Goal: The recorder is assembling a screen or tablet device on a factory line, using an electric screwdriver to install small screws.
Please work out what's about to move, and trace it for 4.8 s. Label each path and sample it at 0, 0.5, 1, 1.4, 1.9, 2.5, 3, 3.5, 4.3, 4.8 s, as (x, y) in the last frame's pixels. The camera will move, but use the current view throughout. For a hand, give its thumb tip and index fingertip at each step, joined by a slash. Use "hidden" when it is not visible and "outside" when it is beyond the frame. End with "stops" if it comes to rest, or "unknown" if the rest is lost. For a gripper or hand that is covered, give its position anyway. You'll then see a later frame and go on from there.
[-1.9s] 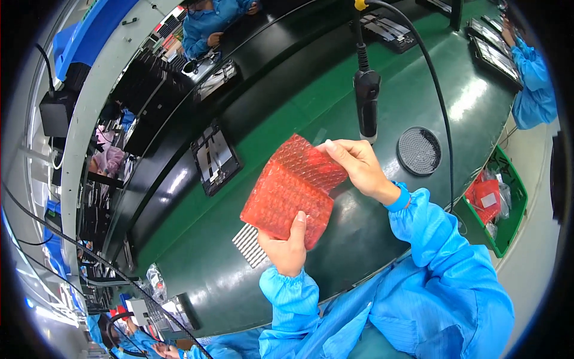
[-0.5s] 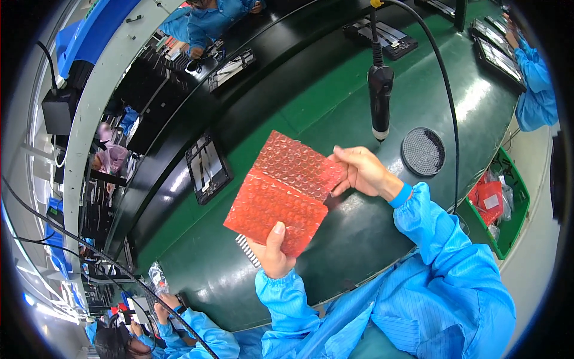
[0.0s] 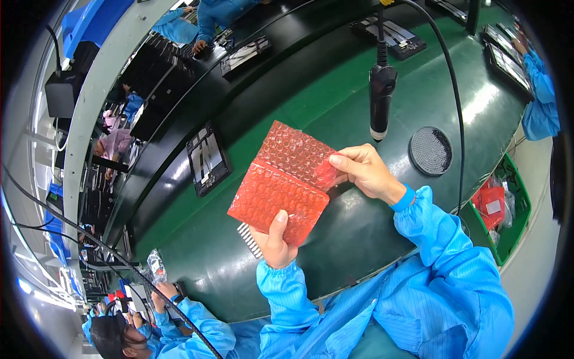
red bubble-wrap pouch with circuit panels: (285, 184) (280, 193) (224, 251) (220, 262) (222, 256) (221, 251) stops
panel of small circuit boards: (250, 240) (250, 240) (250, 240) (250, 240) (250, 240) (249, 232) (251, 228) (261, 228) (257, 224) (288, 241)
left hand: (282, 215)/(260, 191) (285, 208)/(264, 191) (227, 271)/(223, 252) (227, 282)/(218, 278) (225, 295)/(222, 296) (220, 284)/(206, 295) (247, 243)/(236, 238) (252, 241)/(244, 234) (267, 245)/(261, 236) (271, 237)/(264, 227)
right hand: (334, 160)/(322, 163) (297, 205)/(289, 183) (224, 249)/(226, 248) (220, 241)/(209, 219) (235, 283)/(228, 263) (253, 259)/(243, 240) (253, 200)/(261, 213) (264, 213)/(263, 212) (268, 219)/(265, 219) (284, 230)/(286, 227)

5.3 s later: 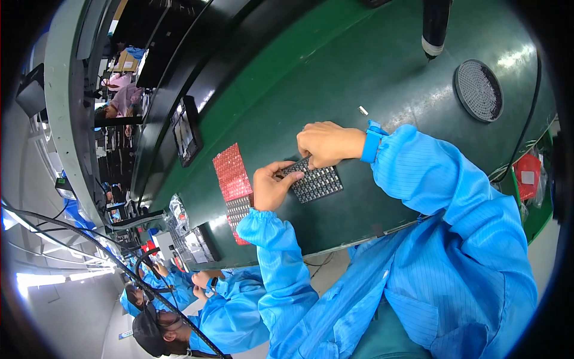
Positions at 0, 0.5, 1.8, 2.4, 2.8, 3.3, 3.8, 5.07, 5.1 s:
panel of small circuit boards: (315, 181) (319, 183) (284, 187) stops
narrow circuit board strip: hidden hidden (287, 158) (275, 165) stops
black electric screwdriver: (436, 22) (436, 22) (436, 22) (436, 22) (430, 16) (445, 50) (441, 63) (461, 30) (462, 31)
black tablet frame with silver panels: outside outside outside outside outside outside outside (406, 119) (406, 119)
left hand: (300, 174)/(294, 163) (302, 172)/(295, 166) (273, 179)/(271, 172) (384, 155)/(363, 117) (336, 146)/(313, 124) (365, 102)/(362, 79) (321, 26)/(318, 9) (306, 160)/(301, 154) (303, 157)/(299, 151)
right hand: (314, 163)/(312, 157) (319, 160)/(317, 156) (315, 157)/(313, 141) (429, 20)/outside (405, 13)/outside (420, 55)/(422, 31) (412, 85)/(414, 58) (435, 57)/(442, 40) (437, 57)/(443, 39)

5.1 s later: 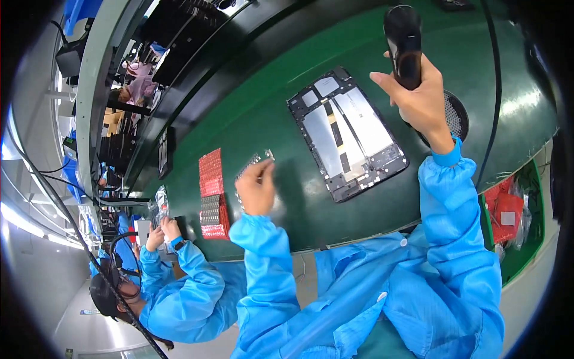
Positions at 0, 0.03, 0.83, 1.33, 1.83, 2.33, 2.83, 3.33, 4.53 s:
black electric screwdriver: (404, 49) (404, 50) (467, 52) (464, 53) (449, 51) (445, 52) (387, 74) (289, 83) (290, 88)
tiny white component: (288, 128) (288, 128) (288, 128) (288, 128) (288, 128) (288, 128) (288, 128) (288, 128) (267, 149)
left hand: (270, 167)/(269, 162) (270, 165)/(268, 159) (275, 153)/(274, 152) (299, 87)/(299, 84) (294, 117)/(292, 109) (301, 153)/(299, 145) (318, 147)/(320, 144) (326, 140)/(322, 138) (284, 143)/(280, 141)
right hand: (377, 76)/(389, 62) (378, 76)/(390, 62) (427, 63)/(438, 52) (423, 69)/(435, 55) (410, 70)/(422, 56) (410, 71)/(420, 52) (384, 78)/(391, 46) (282, 116)/(281, 89) (285, 123)/(283, 99)

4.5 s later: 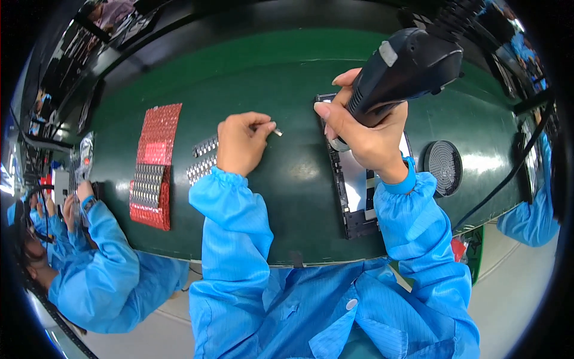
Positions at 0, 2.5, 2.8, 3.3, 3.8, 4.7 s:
black electric screwdriver: (395, 81) (358, 122) (393, 62) (382, 61) (375, 60) (428, 72)
black tablet frame with silver panels: (361, 171) (361, 171) (361, 171) (361, 171) (361, 171) (362, 159)
left hand: (271, 127)/(265, 123) (349, 254)/(349, 238) (330, 223)/(331, 209) (319, 203)/(322, 194) (312, 206)/(319, 198) (378, 232)/(387, 214)
right hand: (325, 109)/(340, 80) (371, 109)/(365, 75) (326, 80)/(340, 56) (321, 88)/(330, 62) (314, 92)/(326, 68) (362, 86)/(376, 56)

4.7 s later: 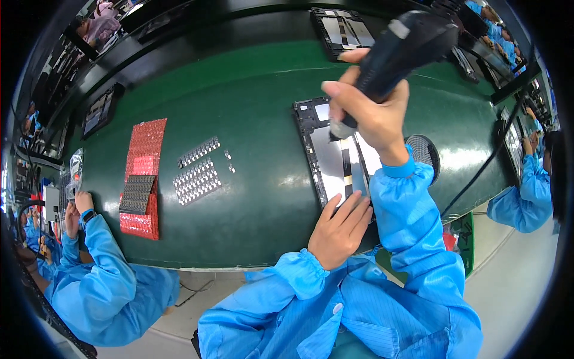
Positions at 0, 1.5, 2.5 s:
black electric screwdriver: (387, 67) (438, 92) (407, 149)
black tablet frame with silver panels: (339, 160) (285, 123) (200, 52)
black tablet frame with silver panels: (343, 34) (343, 34) (325, 20)
left hand: (362, 228)/(368, 210) (323, 181)/(317, 164) (295, 62)/(297, 49)
right hand: (328, 87)/(339, 60) (381, 93)/(398, 66) (362, 168)/(372, 142)

